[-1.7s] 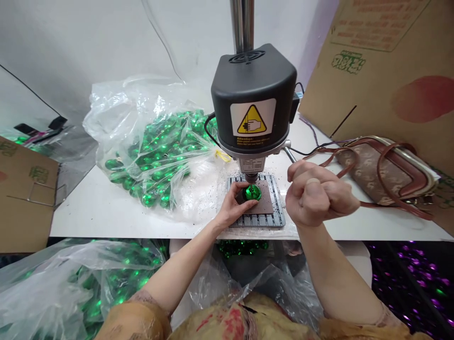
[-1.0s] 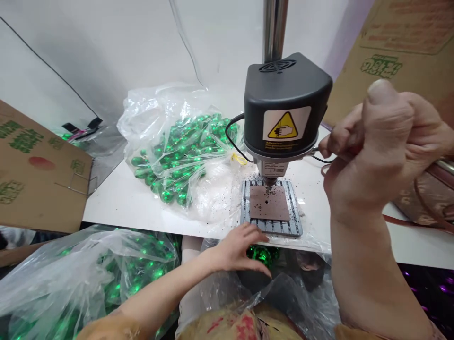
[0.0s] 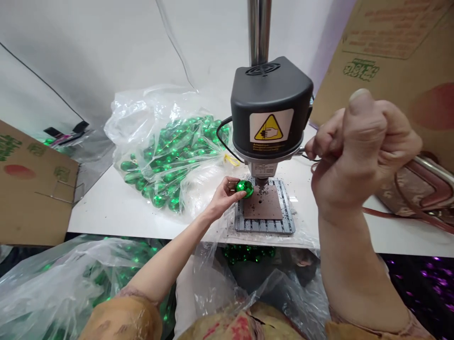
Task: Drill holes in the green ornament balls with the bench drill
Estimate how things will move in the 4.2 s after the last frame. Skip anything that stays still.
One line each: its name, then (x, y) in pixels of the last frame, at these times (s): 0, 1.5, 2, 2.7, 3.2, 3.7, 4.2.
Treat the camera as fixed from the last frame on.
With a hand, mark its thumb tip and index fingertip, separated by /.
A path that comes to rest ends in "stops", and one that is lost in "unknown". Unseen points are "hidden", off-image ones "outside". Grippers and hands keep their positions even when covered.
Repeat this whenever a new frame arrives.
green ornament ball: (245, 189) (265, 197) (265, 200) (258, 273) hidden hidden hidden
green ornament ball: hidden hidden hidden hidden (204, 181) (251, 191) (261, 199)
drill feed lever with red knob: (344, 149) (330, 183) (325, 191) (342, 155) (340, 155) (345, 154) (347, 156)
left hand: (247, 192)/(240, 183) (268, 207)/(259, 191) (269, 208)/(259, 191) (230, 201)/(231, 198) (210, 183)/(209, 177) (256, 197)/(250, 182) (269, 208)/(260, 190)
right hand: (359, 98)/(342, 148) (331, 174)/(341, 199) (319, 184)/(335, 207) (358, 107)/(339, 157) (359, 111)/(341, 162) (357, 115)/(341, 166) (359, 118)/(338, 165)

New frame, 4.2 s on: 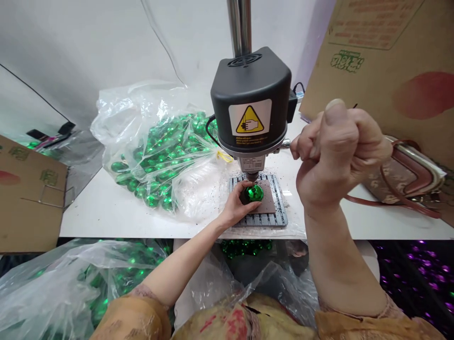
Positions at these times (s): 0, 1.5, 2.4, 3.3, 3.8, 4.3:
drill feed lever with red knob: (325, 146) (325, 144) (315, 141) (325, 140) (321, 156) (312, 172)
left hand: (262, 202)/(253, 185) (261, 200)/(249, 186) (196, 165)/(198, 158) (252, 195)/(246, 182) (261, 200)/(254, 185) (261, 200)/(253, 185)
right hand: (333, 107)/(318, 156) (325, 112)/(325, 161) (330, 95)/(319, 142) (335, 98)/(321, 151) (325, 125)/(325, 170) (313, 162)/(324, 187)

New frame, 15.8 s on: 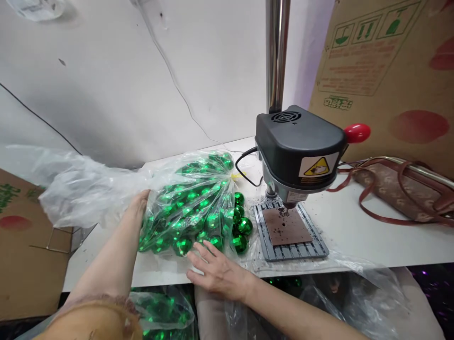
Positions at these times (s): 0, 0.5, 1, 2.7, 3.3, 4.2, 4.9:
drill feed lever with red knob: (356, 134) (356, 134) (356, 134) hidden (375, 191) (366, 207) (375, 166)
right hand: (203, 276)/(193, 269) (218, 280)/(211, 268) (358, 203)/(354, 190) unknown

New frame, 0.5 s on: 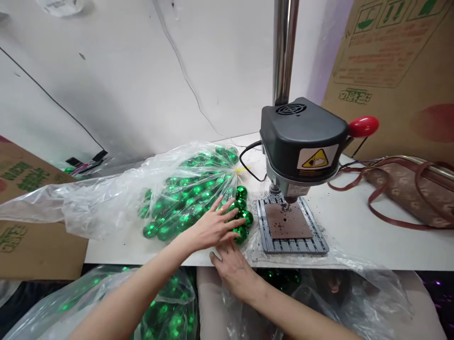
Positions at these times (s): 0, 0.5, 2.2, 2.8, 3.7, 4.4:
drill feed lever with red knob: (362, 127) (362, 127) hidden (376, 187) (367, 204) (377, 161)
left hand: (234, 230)/(241, 224) (233, 206)/(226, 198) (297, 224)/(284, 205) (297, 225)/(284, 205) (297, 225)/(284, 206) (300, 285)/(295, 264)
right hand: (217, 264)/(211, 253) (354, 197)/(351, 183) unknown

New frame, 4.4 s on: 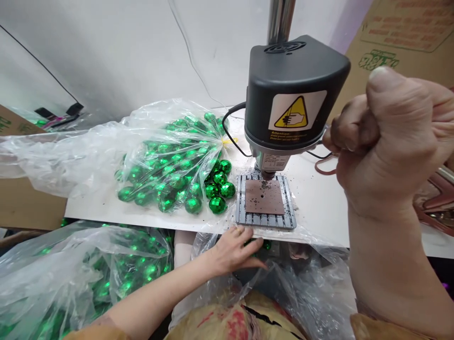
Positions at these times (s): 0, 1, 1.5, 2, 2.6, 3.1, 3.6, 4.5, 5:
green ornament ball: (228, 190) (258, 188) (260, 188) (264, 192) (264, 192) (264, 192) (261, 194) hidden hidden
green ornament ball: (217, 205) (217, 205) (217, 205) (217, 205) (217, 205) (217, 205) (217, 205) (222, 205) (254, 197)
drill feed lever with red knob: (369, 130) (376, 125) (366, 88) (371, 100) (355, 172) (341, 182) (365, 157) (370, 134) (378, 129)
left hand: (261, 254)/(260, 236) (261, 191)/(254, 179) (260, 190)/(257, 179) (270, 199)/(263, 182) (270, 200)/(263, 183) (270, 200)/(263, 183) (270, 200)/(261, 187) (225, 210)/(227, 197) (263, 206)/(258, 191)
right hand: (375, 77)/(371, 140) (388, 71)/(374, 139) (371, 17)/(374, 76) (381, 31)/(383, 99) (345, 156)/(353, 191) (328, 176)/(358, 201) (368, 112)/(367, 167) (389, 83)/(377, 148) (392, 82)/(369, 145)

